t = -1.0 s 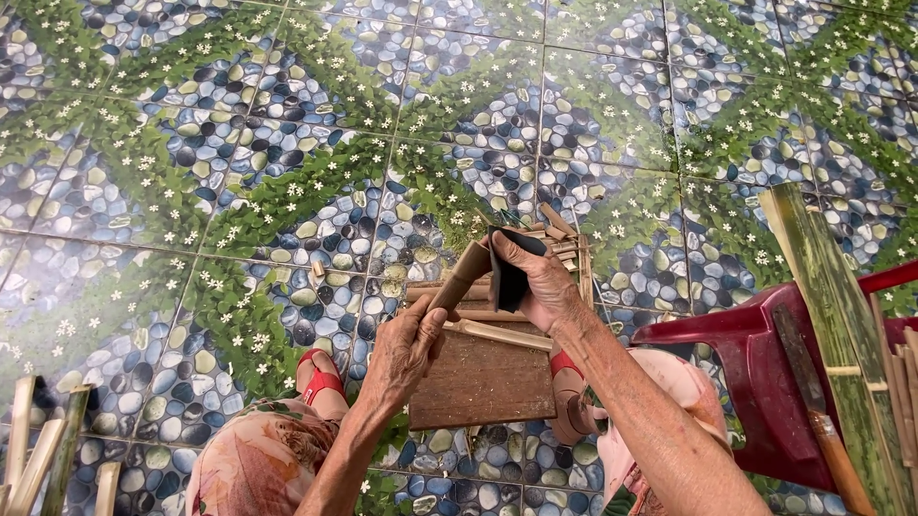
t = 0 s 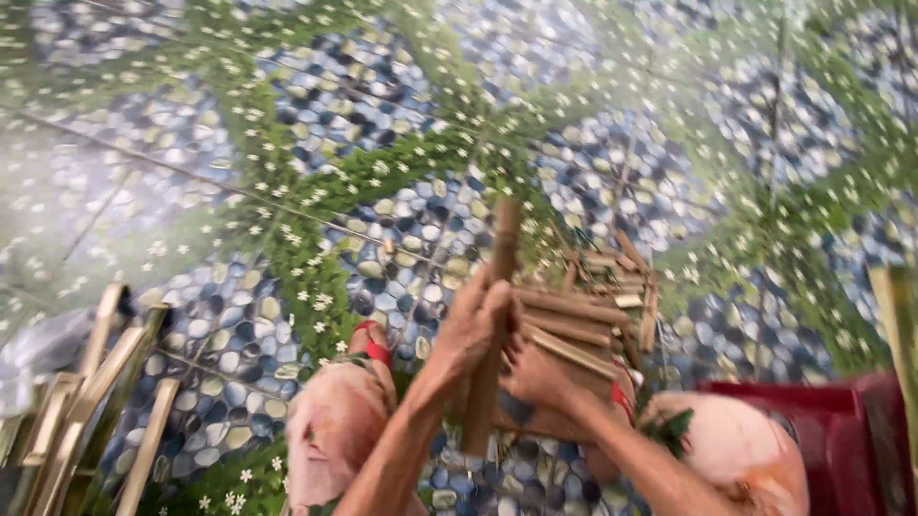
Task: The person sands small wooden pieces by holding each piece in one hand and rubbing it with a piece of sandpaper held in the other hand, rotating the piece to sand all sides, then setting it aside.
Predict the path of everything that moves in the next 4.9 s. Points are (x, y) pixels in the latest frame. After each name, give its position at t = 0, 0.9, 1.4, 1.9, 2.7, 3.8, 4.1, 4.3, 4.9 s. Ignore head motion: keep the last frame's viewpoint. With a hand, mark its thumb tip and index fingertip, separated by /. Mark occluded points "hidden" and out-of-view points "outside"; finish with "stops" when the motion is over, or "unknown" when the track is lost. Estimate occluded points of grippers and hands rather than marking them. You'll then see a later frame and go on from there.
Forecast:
brown bamboo piece: (491, 327) (304, 223) (296, 494) (298, 514) hidden hidden hidden hidden hidden
black sandpaper sheet: hidden (537, 375) (543, 362) (542, 361) (542, 356) (586, 309) (639, 284) (645, 278) (614, 281)
split bamboo piece with pale inner side: (568, 353) (568, 353) (568, 353) (568, 353) (568, 353) (550, 318) (524, 295) (521, 290) (508, 296)
left hand: (506, 284)/(522, 269) (301, 254)/(314, 237) (306, 497)/(303, 483) (298, 515)/(298, 498) (507, 246)/(517, 237) (524, 309)/(539, 311) (520, 305)/(522, 304) (523, 301)/(522, 300) (522, 293)/(525, 289)
right hand: (514, 371)/(498, 374) (522, 370)/(533, 363) (516, 361)/(538, 352) (519, 358)/(541, 350) (529, 351)/(543, 354) (563, 302)/(558, 311) (642, 250)/(638, 259) (644, 246)/(643, 244) (614, 252)/(595, 240)

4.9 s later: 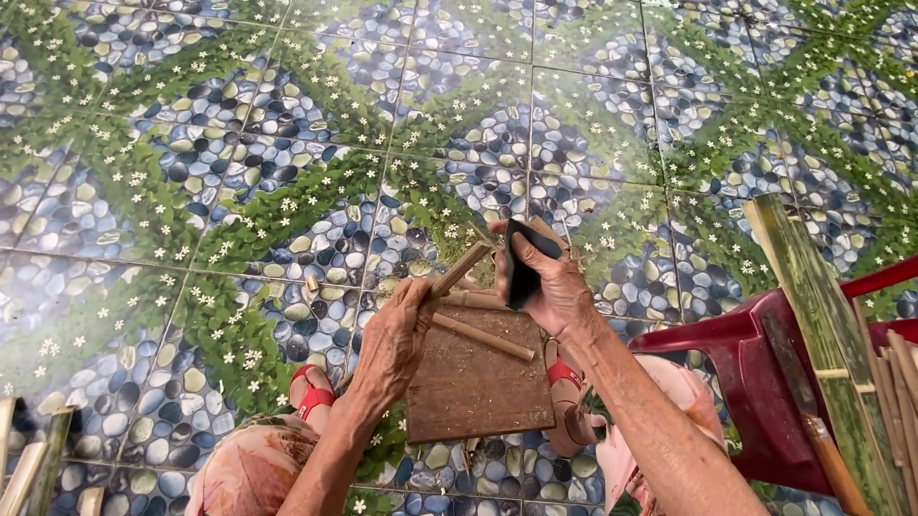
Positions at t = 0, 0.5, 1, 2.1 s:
black sandpaper sheet: (524, 262) (518, 276) (514, 282) (499, 274)
split bamboo piece with pale inner side: (419, 304) (413, 318) (403, 333) (401, 333)
left hand: (434, 297)/(438, 291) (442, 303)/(435, 321) (445, 314)/(428, 340) (446, 303)/(434, 325)
right hand: (515, 233)/(498, 224) (501, 255)/(478, 254) (493, 265)/(479, 274) (490, 255)/(474, 265)

